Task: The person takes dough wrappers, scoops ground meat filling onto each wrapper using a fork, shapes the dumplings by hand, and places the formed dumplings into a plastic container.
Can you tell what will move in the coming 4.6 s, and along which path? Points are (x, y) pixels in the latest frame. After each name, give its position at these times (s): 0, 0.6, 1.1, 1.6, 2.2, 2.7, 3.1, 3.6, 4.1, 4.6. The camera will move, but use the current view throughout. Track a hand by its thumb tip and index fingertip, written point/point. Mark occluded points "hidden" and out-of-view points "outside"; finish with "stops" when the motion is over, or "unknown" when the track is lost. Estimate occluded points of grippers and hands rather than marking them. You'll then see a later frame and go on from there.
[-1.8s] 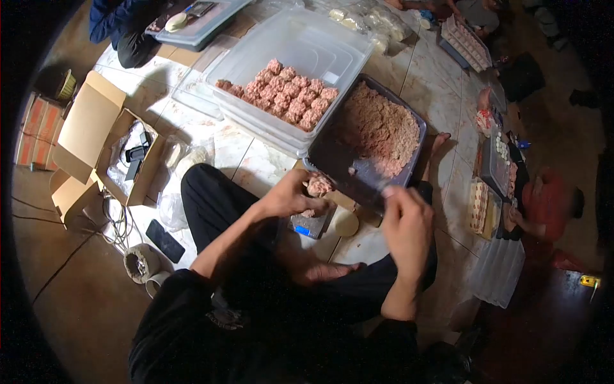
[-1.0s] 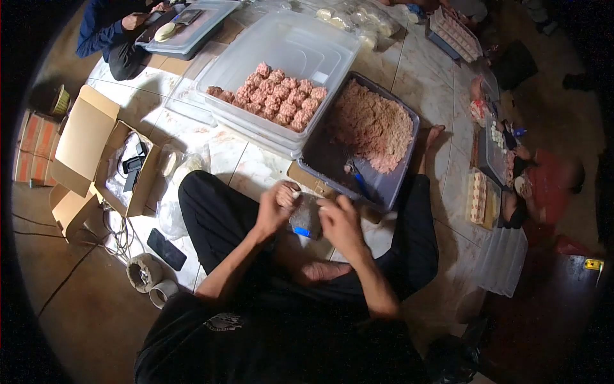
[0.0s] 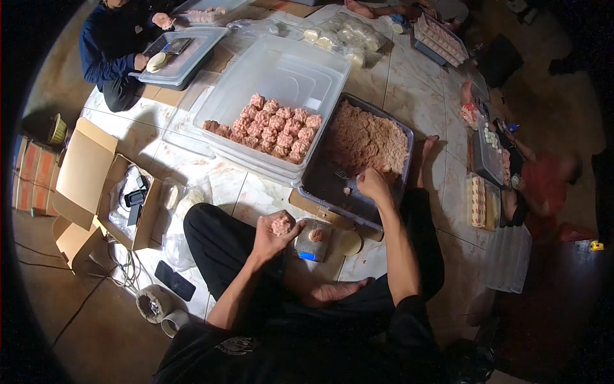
metal fork with blue handle: (345, 177) (327, 214) (337, 214) (351, 189) (347, 204) (342, 221) (333, 242) (332, 242) (358, 198) (358, 198)
meat dumpling: (316, 235) (316, 235) (316, 235) (316, 235) (316, 235) (316, 235) (316, 235) (316, 235) (316, 235) (301, 149)
meat dumpling: (281, 226) (305, 205) (309, 205) (292, 246) (259, 224) (279, 217) (309, 228) (280, 227) (267, 238) (276, 228)
left hand: (303, 224)/(286, 232) (318, 211)/(310, 204) (330, 212)/(317, 208) (311, 243)/(296, 245) (285, 221)/(272, 225) (297, 220)/(284, 224) (320, 233)/(308, 230) (302, 227)/(287, 227) (294, 225)/(277, 235) (294, 229)/(284, 232)
right hand: (359, 180)/(360, 177) (345, 218)/(347, 216) (358, 218)/(358, 218) (363, 197)/(366, 200) (350, 174)/(352, 177) (355, 229)/(357, 226) (342, 250)/(343, 250) (341, 250)/(344, 251) (324, 235)/(326, 220) (304, 156)/(300, 139)

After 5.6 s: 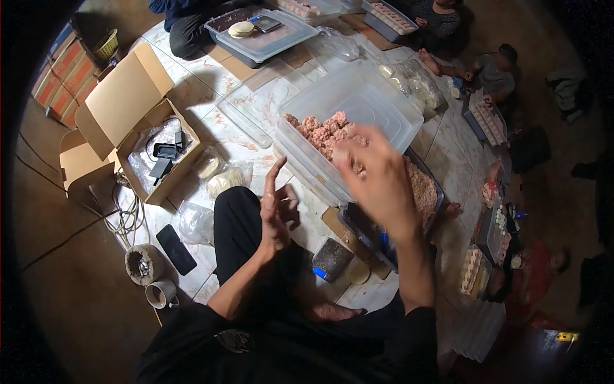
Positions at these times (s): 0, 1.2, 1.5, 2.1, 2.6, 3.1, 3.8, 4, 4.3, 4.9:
metal fork with blue handle: (385, 237) (391, 232) (390, 229) (385, 226) hidden hidden (392, 258) (398, 241) (388, 225) (364, 250)
round dough wrapper / meat dumpling: hidden hidden (357, 271) (341, 247) (342, 257) (331, 253) (363, 237) (324, 220) (340, 234) (339, 234)
left hand: (267, 192)/(285, 162) (351, 281)/(355, 276) (352, 280)/(360, 278) (343, 238)/(346, 242) (341, 250)/(348, 251) (332, 246)/(338, 246) (373, 243)/(372, 237) (342, 217)/(337, 218) (327, 212)/(345, 219) (317, 208)/(339, 224)
right hand: (343, 159)/(343, 145) (379, 244)/(391, 236) (387, 228)/(393, 228) (380, 237)/(383, 229) (399, 239)/(398, 241) (411, 237)/(409, 237) (390, 259)/(386, 258) (401, 249)/(402, 250) (389, 230)/(390, 234) (361, 252)/(362, 257)

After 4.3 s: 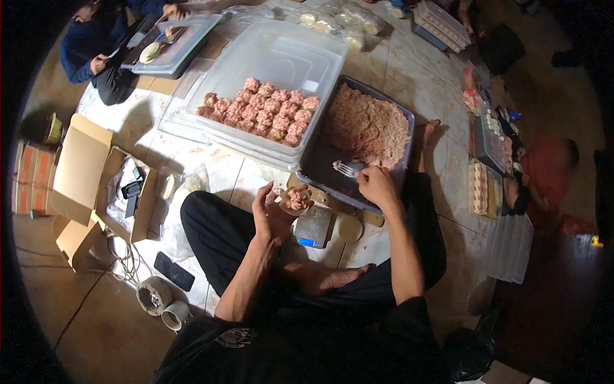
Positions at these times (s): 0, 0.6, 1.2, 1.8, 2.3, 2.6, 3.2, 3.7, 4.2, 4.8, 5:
metal fork with blue handle: (346, 170) (311, 209) (325, 168) (341, 206) (340, 208) (355, 205) (329, 220) (360, 190) (382, 156) (332, 214) (339, 210)
round dough wrapper / meat dumpling: (295, 200) (297, 199) (310, 203) (312, 196) (313, 197) (309, 190) (312, 197) (309, 192) (310, 196) (314, 206) (318, 204)
left hand: (269, 183)/(297, 181) (262, 182)/(293, 188) (319, 215)/(317, 197) (341, 215)/(322, 186) (336, 215)/(322, 190) (334, 214)/(316, 192) (316, 207)/(315, 196) (323, 204)/(312, 197) (326, 211)/(313, 198) (325, 218)/(321, 209) (332, 222)/(322, 208)
right hand: (358, 175)/(362, 178) (319, 212)/(326, 216) (335, 187)/(337, 192) (348, 222)/(345, 222) (349, 222)/(347, 217) (356, 224)/(356, 223) (343, 224)/(348, 228) (373, 203)/(374, 212) (390, 159)/(392, 148) (349, 220)/(351, 218) (356, 222)/(363, 221)

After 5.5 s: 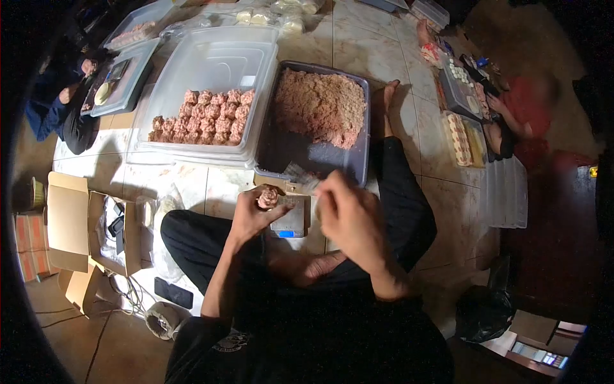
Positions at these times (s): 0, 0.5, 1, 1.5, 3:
metal fork with blue handle: (303, 178) (304, 156) (321, 147) (330, 143) (295, 178)
round dough wrapper / meat dumpling: (268, 198) (266, 193) (285, 217) (286, 213) hidden
round dough wrapper: (324, 212) (324, 212) (324, 212) (328, 211) (271, 175)
left hand: (283, 204)/(272, 203) (285, 202)/(274, 188) (293, 223)/(284, 206) (330, 226)/(329, 222) (249, 158)/(277, 161)
right hand: (321, 193)/(327, 191) (322, 167)/(326, 167) (339, 131)/(338, 131) (343, 146)/(342, 146) (299, 190)/(302, 188)

